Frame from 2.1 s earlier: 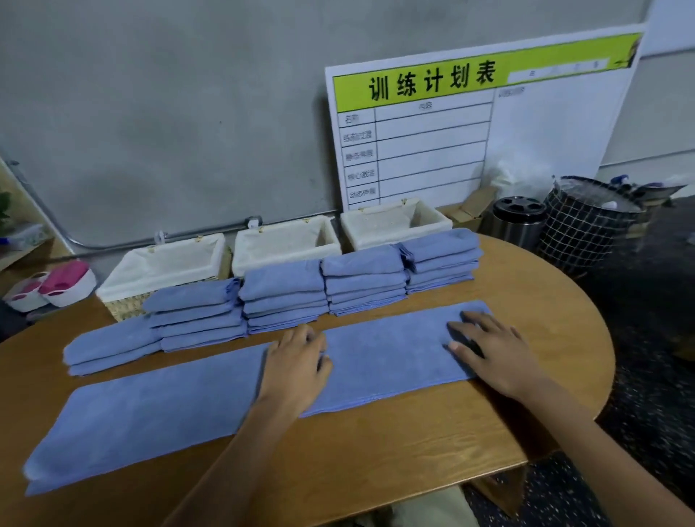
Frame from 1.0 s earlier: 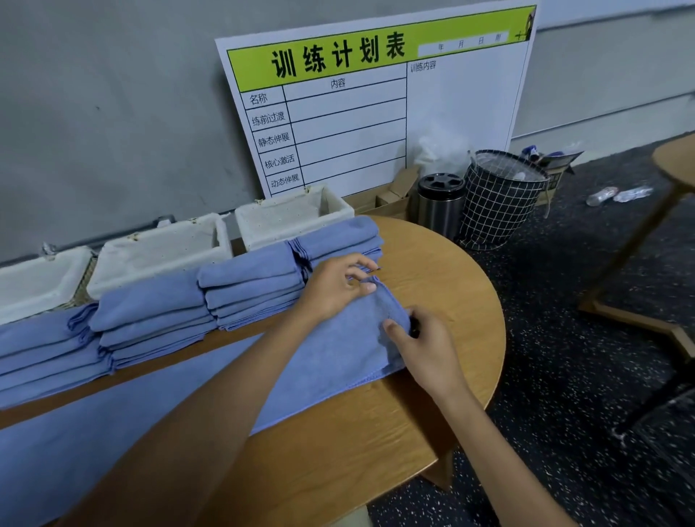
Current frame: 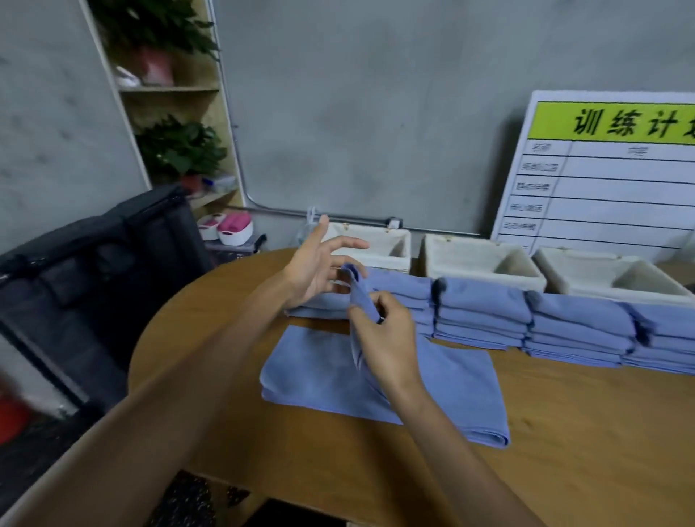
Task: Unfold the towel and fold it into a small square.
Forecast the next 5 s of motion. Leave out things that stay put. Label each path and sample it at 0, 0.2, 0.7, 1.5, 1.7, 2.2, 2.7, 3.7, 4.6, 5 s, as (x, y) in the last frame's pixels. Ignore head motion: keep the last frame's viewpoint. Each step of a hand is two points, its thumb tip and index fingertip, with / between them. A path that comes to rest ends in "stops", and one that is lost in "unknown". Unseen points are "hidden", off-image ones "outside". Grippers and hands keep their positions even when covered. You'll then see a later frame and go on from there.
blue towel: (424, 380) (379, 377) (382, 378) (427, 394) (427, 394) (427, 394) (427, 394) (498, 395) (487, 374) (380, 352)
left hand: (327, 218)/(368, 252) (290, 250)/(323, 282) (396, 369)/(393, 339) (347, 360)/(337, 326) (360, 363)/(348, 329) (368, 365)/(357, 330) (370, 367)/(358, 331) (549, 433)/(527, 433) (492, 391)/(477, 385) (333, 347)/(322, 344)
right hand: (354, 311)/(372, 327) (296, 332)/(308, 345) (419, 368)/(414, 347) (434, 374)/(437, 344) (447, 378)/(449, 348) (476, 383)/(482, 353) (508, 387)/(525, 358) (500, 364)/(505, 371) (492, 314)/(478, 308) (371, 300)/(353, 279)

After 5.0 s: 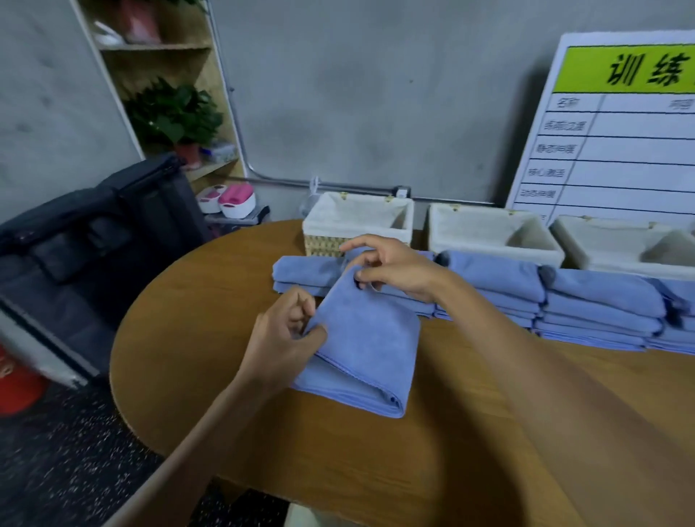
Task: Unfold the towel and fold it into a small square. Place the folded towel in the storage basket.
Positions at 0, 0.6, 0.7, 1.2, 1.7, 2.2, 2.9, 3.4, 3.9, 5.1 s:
blue towel: (358, 342) (361, 353) (376, 357) (450, 403) (449, 400) (437, 364) (434, 391) (404, 362) (307, 215) (304, 251)
left hand: (319, 329)/(305, 326) (370, 367)/(372, 357) (371, 371)/(377, 357) (429, 466)/(414, 415) (389, 376)/(392, 373) (400, 344)/(370, 310) (406, 360)/(360, 340) (386, 335)/(371, 318) (287, 210)/(265, 201) (302, 210)/(300, 211)
right hand: (363, 277)/(344, 254) (387, 343)/(376, 326) (401, 353)/(391, 330) (464, 409)/(449, 369) (458, 397)/(460, 383) (448, 342)/(462, 325) (440, 375)/(457, 373) (421, 347)/(422, 339) (336, 205)/(360, 199) (367, 214)/(376, 224)

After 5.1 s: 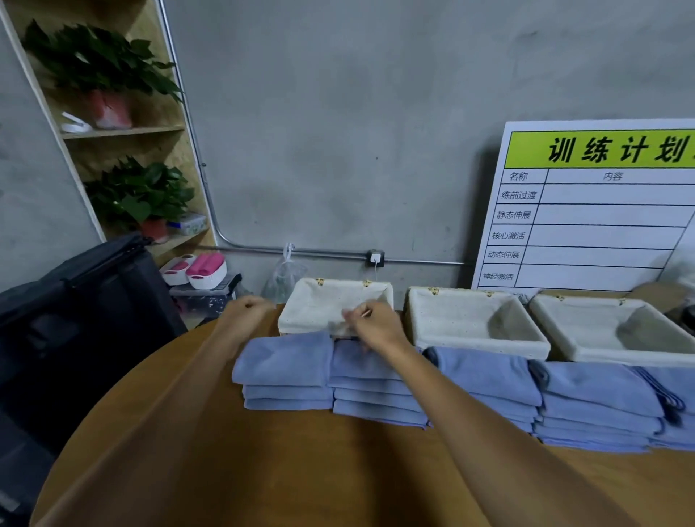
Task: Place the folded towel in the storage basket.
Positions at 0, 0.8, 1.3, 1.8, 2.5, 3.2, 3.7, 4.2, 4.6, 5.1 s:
wicker basket with white liner: (335, 308) (356, 246) (528, 381) outside outside outside stops
pair of folded blue towels: (364, 366) (364, 366) (364, 366) (364, 366) (364, 366) (364, 366) (373, 367) (466, 371) outside outside
left hand: (274, 311)/(271, 312) (292, 210)/(311, 227) (389, 336)/(428, 346) outside outside (389, 345)/(396, 339) (385, 370)/(391, 355) (500, 349)/(453, 318) outside/(491, 453) outside
right hand: (344, 313)/(355, 325) (431, 207)/(420, 210) outside outside outside (602, 394)/(603, 406) (540, 399)/(538, 396) (592, 401)/(538, 356) outside/(583, 459) outside/(531, 466)

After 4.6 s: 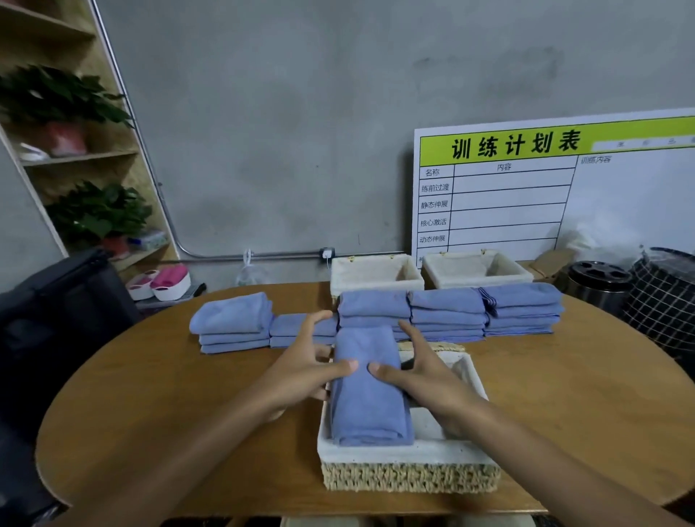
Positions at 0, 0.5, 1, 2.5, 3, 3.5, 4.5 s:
pair of folded blue towels: (369, 386) (364, 398) stops
pair of folded blue towels: (291, 329) (291, 329) (291, 329) (291, 329) (299, 314) (402, 350) (431, 417)
left hand: (357, 358)/(337, 314) (364, 396)/(362, 378) (361, 428)/(362, 376) (310, 318)/(316, 305) (312, 303)/(302, 291) (388, 326)/(371, 296) (433, 414)/(425, 383)
right hand: (371, 366)/(397, 317) (364, 399)/(379, 334) (377, 430)/(374, 374) (363, 316)/(365, 319) (363, 304)/(360, 297) (406, 323)/(424, 281) (442, 396)/(428, 359)

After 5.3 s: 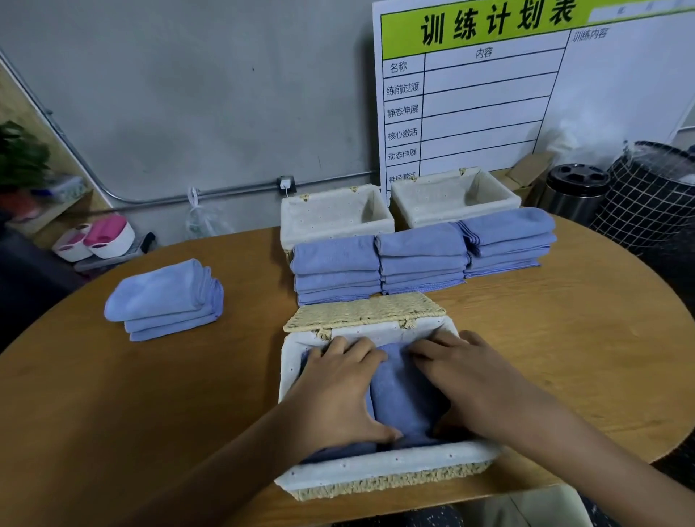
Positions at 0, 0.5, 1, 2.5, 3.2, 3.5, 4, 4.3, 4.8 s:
pair of folded blue towels: (404, 393) (412, 381) stops
pair of folded blue towels: (335, 258) (335, 258) (336, 267) (329, 382) (330, 388) stops
left hand: (402, 429)/(391, 349) (332, 253)/(341, 261) (340, 259)/(337, 244) (318, 389)/(317, 335) (318, 422)/(319, 345) (319, 438)/(322, 354) (321, 443)/(330, 356) (314, 354)/(301, 360) (326, 265)/(329, 264)
right hand: (429, 419)/(409, 362) (381, 265)/(384, 265) (357, 277)/(365, 279) (336, 392)/(352, 310) (331, 416)/(330, 347) (335, 426)/(332, 351) (340, 428)/(336, 357) (336, 332)/(348, 324) (367, 283)/(372, 287)

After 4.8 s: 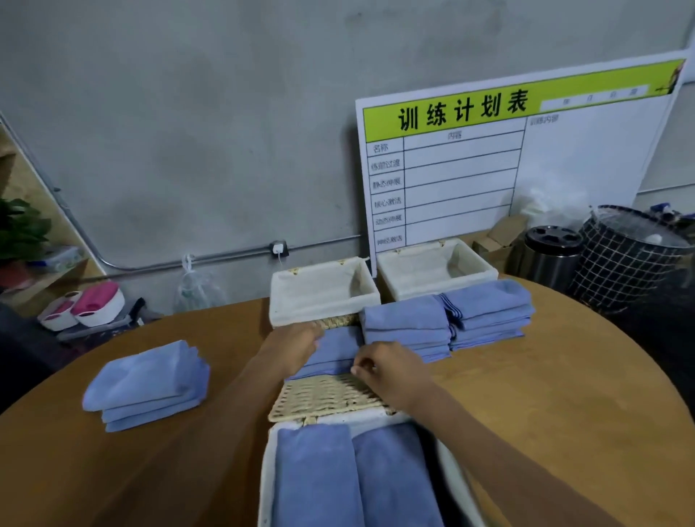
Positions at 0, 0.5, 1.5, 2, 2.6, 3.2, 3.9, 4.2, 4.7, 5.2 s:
wicker basket with white liner: (364, 467) (364, 467) (364, 467) (364, 467) (364, 467) (364, 467) (364, 467) (364, 467) (371, 466) (199, 267)
pair of folded blue towels: (316, 476) (316, 476) (316, 476) (316, 476) (316, 476) (316, 476) (316, 476) (316, 476) (305, 481) (129, 253)
pair of folded blue towels: (331, 351) (336, 350) (384, 466) (391, 499) (393, 506) (388, 500) (392, 497) (392, 497) (382, 503) (192, 248)
left hand: (313, 341)/(317, 338) (319, 347)/(323, 330) (373, 425)/(343, 376) (384, 480)/(371, 438) (386, 518)/(382, 430) outside/(379, 433) outside/(361, 427) outside/(243, 466) outside/(281, 499) (87, 324)/(93, 263)
right hand: (353, 363)/(358, 365) (356, 359)/(364, 366) (387, 421)/(408, 360) (392, 463)/(396, 377) (397, 504)/(386, 432) outside/(385, 433) outside/(398, 414) outside/(449, 432) outside/(426, 455) (215, 300)/(237, 241)

